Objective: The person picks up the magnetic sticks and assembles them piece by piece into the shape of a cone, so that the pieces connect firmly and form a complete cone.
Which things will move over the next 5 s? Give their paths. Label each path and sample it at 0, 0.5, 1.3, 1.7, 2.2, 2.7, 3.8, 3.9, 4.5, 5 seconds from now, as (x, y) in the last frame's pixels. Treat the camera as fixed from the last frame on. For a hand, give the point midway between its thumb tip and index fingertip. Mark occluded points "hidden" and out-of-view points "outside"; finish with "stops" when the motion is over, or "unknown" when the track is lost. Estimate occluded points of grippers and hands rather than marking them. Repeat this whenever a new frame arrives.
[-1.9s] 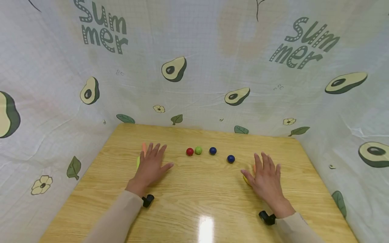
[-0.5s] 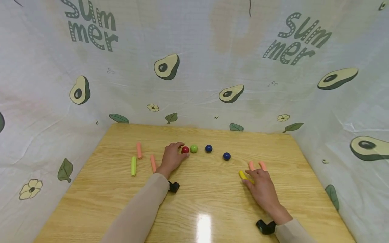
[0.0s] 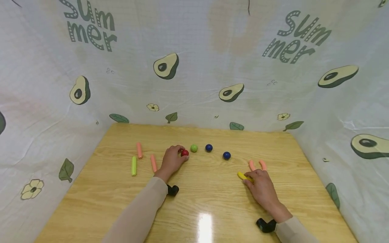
red magnetic ball: (185, 153) (184, 157) (185, 160) (185, 160) (188, 164) (193, 167) (197, 169) (198, 170) (200, 171) (201, 172)
yellow curved magnetic stick: (244, 178) (238, 179) (236, 177) (238, 176) (234, 174) (231, 175) (218, 175) (218, 175) (215, 174) (214, 175)
left hand: (187, 155) (187, 159) (187, 160) (188, 161) (191, 166) (195, 169) (200, 171) (201, 172) (203, 173) (205, 174)
right hand: (247, 180) (241, 181) (237, 178) (239, 176) (234, 175) (231, 176) (218, 177) stops

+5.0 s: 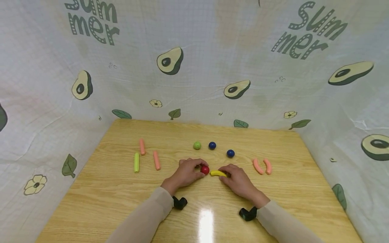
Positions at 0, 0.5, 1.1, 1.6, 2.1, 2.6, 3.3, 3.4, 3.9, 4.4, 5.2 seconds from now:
red magnetic ball: (205, 170) (205, 171) (205, 171) (206, 178) (206, 178) (203, 171) (205, 171) (205, 171) (210, 171) (214, 178) (212, 179)
yellow curved magnetic stick: (218, 173) (217, 173) (216, 173) (216, 173) (216, 173) (214, 174) (207, 184) (207, 184) (206, 182) (203, 182) (202, 181)
left hand: (208, 173) (209, 174) (209, 173) (208, 180) (209, 181) (206, 172) (207, 172) (207, 176) (206, 189) (202, 183) (207, 185)
right hand: (220, 176) (220, 178) (220, 179) (222, 176) (222, 177) (220, 181) (215, 186) (215, 185) (217, 184) stops

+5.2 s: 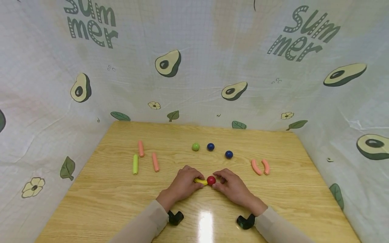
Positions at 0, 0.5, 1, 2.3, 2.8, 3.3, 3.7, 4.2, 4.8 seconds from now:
pink curved magnetic stick: (256, 167) (256, 167) (256, 167) (247, 172) (242, 172) (241, 169) (235, 171) (231, 172) (222, 173)
right hand: (214, 182) (239, 170) (266, 166) (249, 169) (241, 172) (242, 169) (235, 171) (232, 172) (223, 173)

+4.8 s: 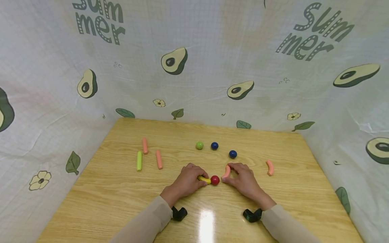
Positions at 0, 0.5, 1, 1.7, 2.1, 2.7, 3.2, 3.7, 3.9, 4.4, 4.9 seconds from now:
red magnetic ball: (215, 180) (215, 181) (215, 181) (214, 182) (213, 183) (216, 183) (220, 185) (222, 185) (223, 184) (226, 185) (226, 185)
yellow curved magnetic stick: (204, 180) (204, 180) (204, 180) (204, 180) (203, 179) (205, 181) (208, 184) (210, 185) (211, 185) (214, 187) (214, 187)

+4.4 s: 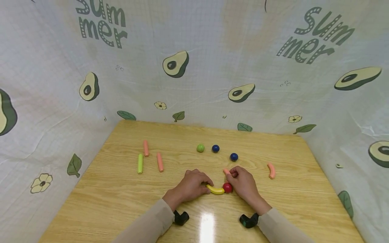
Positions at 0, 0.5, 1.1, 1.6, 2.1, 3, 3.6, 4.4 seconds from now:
green magnetic ball: (201, 148) (201, 148) (201, 148) (201, 148) (201, 148) (202, 152) (216, 163) (220, 167)
left hand: (213, 192) (213, 191) (213, 191) (213, 186) (203, 148) (205, 153) (219, 165) (223, 169)

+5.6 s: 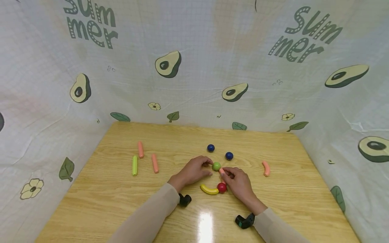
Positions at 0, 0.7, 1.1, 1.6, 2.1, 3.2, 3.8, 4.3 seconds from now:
red magnetic ball: (222, 188) (222, 188) (217, 191) (213, 190) (209, 190) (202, 185) (198, 182) (197, 181)
yellow curved magnetic stick: (209, 191) (209, 190) (206, 188) (203, 186) (200, 184) (197, 181) (196, 173) (196, 170)
pink curved magnetic stick: (223, 173) (223, 173) (223, 180) (221, 183) (220, 185) (213, 187) (210, 187) (208, 187)
green magnetic ball: (216, 166) (216, 166) (218, 168) (219, 170) (222, 172) (220, 175) (219, 178) (219, 180)
left hand: (214, 171) (213, 193) (206, 190) (207, 191) (202, 188) (204, 188) (202, 184) (202, 186)
right hand: (224, 173) (223, 172) (224, 176) (224, 170) (224, 173) (222, 176) (221, 181) (220, 184)

